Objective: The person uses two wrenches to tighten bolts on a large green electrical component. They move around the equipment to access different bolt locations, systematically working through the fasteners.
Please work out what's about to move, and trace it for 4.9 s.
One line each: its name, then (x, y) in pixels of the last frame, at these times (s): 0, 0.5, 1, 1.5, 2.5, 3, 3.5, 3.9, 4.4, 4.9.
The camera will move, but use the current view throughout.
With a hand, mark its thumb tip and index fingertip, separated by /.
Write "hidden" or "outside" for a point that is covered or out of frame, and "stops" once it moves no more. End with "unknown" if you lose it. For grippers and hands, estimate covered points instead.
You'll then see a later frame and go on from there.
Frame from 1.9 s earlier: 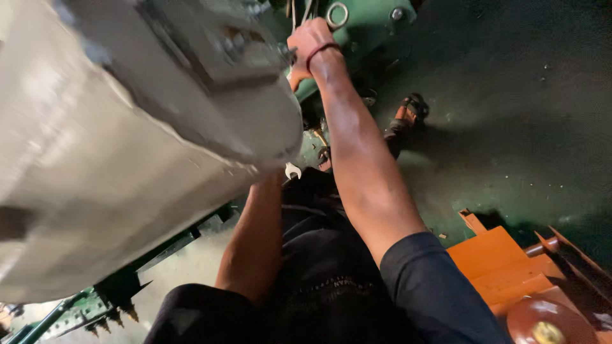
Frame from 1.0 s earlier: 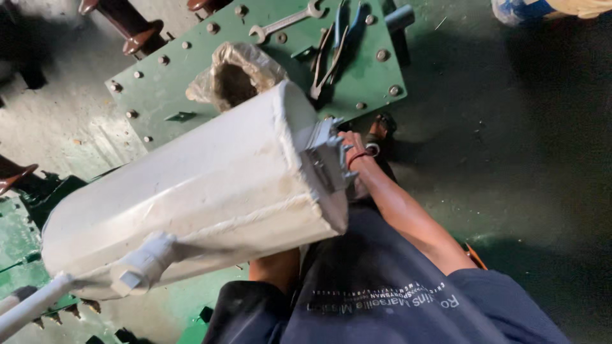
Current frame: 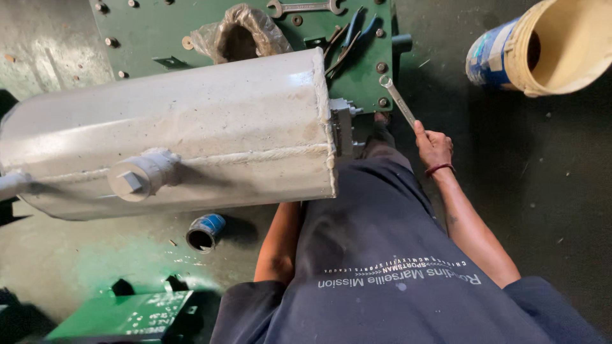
long ring wrench: (403, 107) (450, 74) (394, 92) (401, 86) (378, 53) (404, 74) (409, 107) (411, 19) hidden hidden
small open-end wrench: hidden hidden (372, 132) (381, 139) hidden hidden hidden hidden hidden (350, 114)
left hand: (303, 154)/(300, 145) (352, 121)/(346, 113) (343, 115)/(354, 113) (349, 102)/(352, 109) (344, 99)/(337, 100) (352, 118)/(347, 119) (349, 125)/(345, 124) (332, 128)/(332, 122) (356, 107)/(356, 100) (354, 101)/(354, 99)
right hand: (418, 125)/(421, 147) (469, 85)/(486, 102) (412, 88)/(433, 90) (419, 88)/(443, 71) (401, 49)/(413, 25) (406, 85)/(432, 66) (418, 102)/(436, 94) (372, 43)/(365, 36) (433, 65)/(422, 55) (378, 75)/(369, 65)

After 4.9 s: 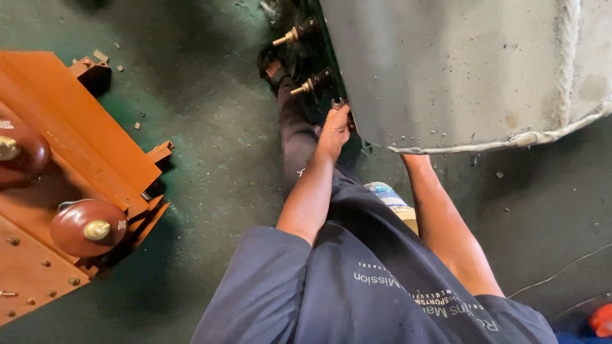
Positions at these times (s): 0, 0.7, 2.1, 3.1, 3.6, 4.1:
small open-end wrench: (338, 104) (345, 129) (390, 143) (383, 148) (381, 143) hidden
left hand: (352, 105)/(354, 104) (348, 100)/(353, 106) (357, 95)/(364, 93) (357, 102)/(364, 97) (353, 101)/(361, 100) (350, 106)/(349, 107)
right hand: (386, 123)/(392, 110) (342, 156)/(357, 145) (378, 165)/(383, 172) (386, 161)/(380, 172) (376, 155)/(386, 162) (361, 143)/(379, 151)

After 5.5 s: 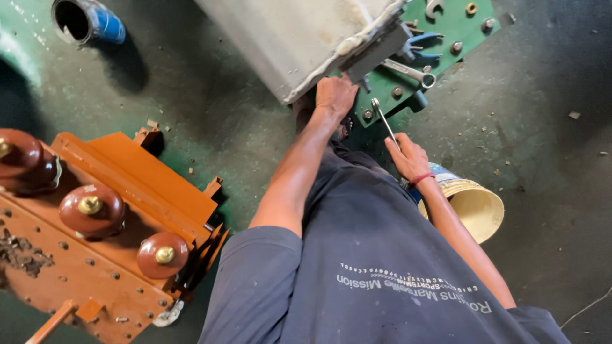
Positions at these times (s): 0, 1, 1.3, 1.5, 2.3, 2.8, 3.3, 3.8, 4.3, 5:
small open-end wrench: (385, 123) (375, 114) (373, 111) (368, 105) (364, 106) (362, 100) (361, 107) (357, 110) (353, 108) (361, 133)
left hand: (353, 88)/(345, 84) (358, 81)/(358, 68) (338, 58)/(350, 47) (343, 75)/(343, 64) (348, 80)/(348, 70) (341, 74)/(350, 68) (341, 83)/(337, 71) (334, 82)/(331, 71) (337, 75)/(335, 66) (335, 84)/(335, 76)
right hand: (388, 138)/(391, 139) (385, 129)/(387, 133) (386, 122)/(386, 130) (382, 118)/(382, 124) (371, 116)/(372, 122) (372, 113)/(370, 128) (366, 117)/(365, 132) (360, 123)/(361, 136) (355, 125)/(356, 138) (360, 135)/(364, 150)

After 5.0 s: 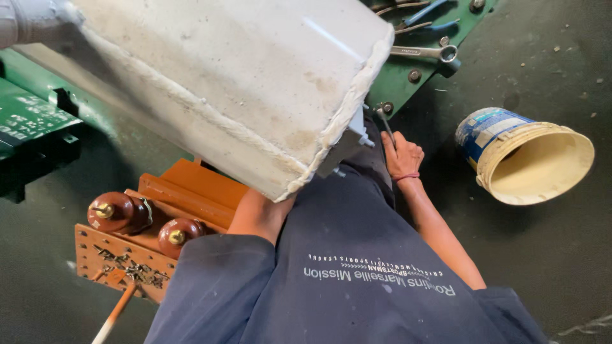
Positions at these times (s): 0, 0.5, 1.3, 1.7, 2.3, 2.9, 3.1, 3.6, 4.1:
small open-end wrench: (386, 126) (385, 108) (381, 74) stops
steel bolt: hidden hidden (325, 147) (276, 181) (278, 188) (177, 266) (159, 278) (206, 246) (349, 131)
round washer: hidden hidden hidden hidden hidden (175, 255) (162, 266) hidden hidden
left hand: (347, 88)/(345, 78) (350, 88)/(349, 79) (327, 154)/(324, 141) (248, 216)/(251, 211) (187, 267)/(188, 267) (179, 260)/(179, 256) (165, 270)/(167, 265) (207, 249)/(207, 245) (285, 186)/(291, 183)
right hand: (384, 131)/(393, 142) (405, 107)/(415, 103) (328, 151)/(328, 143) (278, 182)/(282, 177) (273, 190)/(280, 182) (179, 271)/(182, 264) (164, 284)/(163, 276) (209, 253)/(207, 240) (354, 132)/(355, 126)

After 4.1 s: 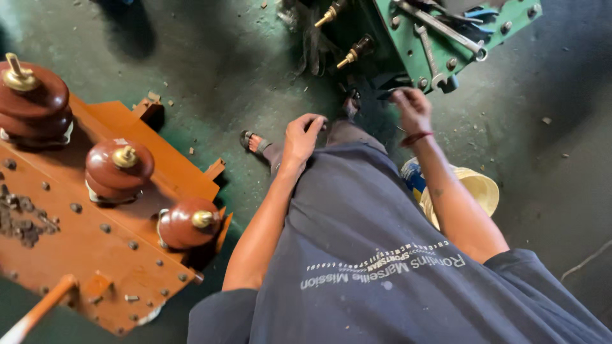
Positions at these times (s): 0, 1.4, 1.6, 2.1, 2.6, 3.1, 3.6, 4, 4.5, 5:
left hand: (321, 120)/(325, 122) (403, 59)/(392, 54) (406, 57)/(395, 50) (379, 83)/(382, 77) (385, 60)/(391, 55) (388, 52)/(393, 47) (386, 64)/(392, 57) (391, 60)/(394, 57) (393, 71)/(395, 64) (395, 64)/(395, 54)
right hand: (397, 93)/(397, 90) (442, 75)/(445, 75) (444, 74)/(444, 72) (406, 53)/(413, 53) (402, 65)/(398, 51) (400, 68)/(398, 57) (399, 65)/(399, 58) (402, 61)/(403, 57) (405, 57)/(412, 49) (410, 65)/(401, 53)

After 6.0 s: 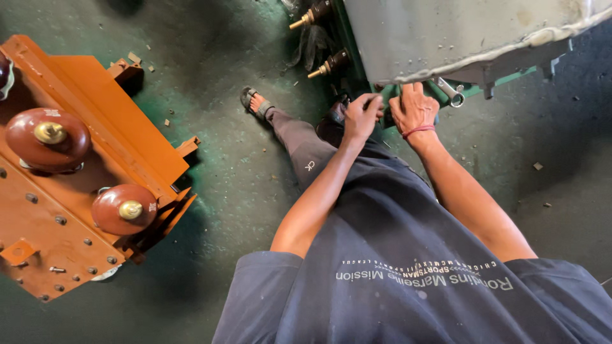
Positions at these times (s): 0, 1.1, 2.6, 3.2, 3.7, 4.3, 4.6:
long ring wrench: (448, 90) (409, 138) (394, 125) (456, 116) (459, 108) (456, 124) (453, 133)
left hand: (381, 96)/(383, 95) (367, 85)/(368, 87) (366, 83)/(361, 74) (370, 97)/(370, 92) (361, 90)/(360, 85) (362, 85)/(360, 80) (365, 90)/(363, 85)
right hand: (395, 98)/(405, 88) (408, 136)/(407, 144) (394, 114)/(398, 133) (407, 104)/(418, 121) (409, 101)/(425, 121) (410, 101)/(424, 117) (421, 116)/(434, 131)

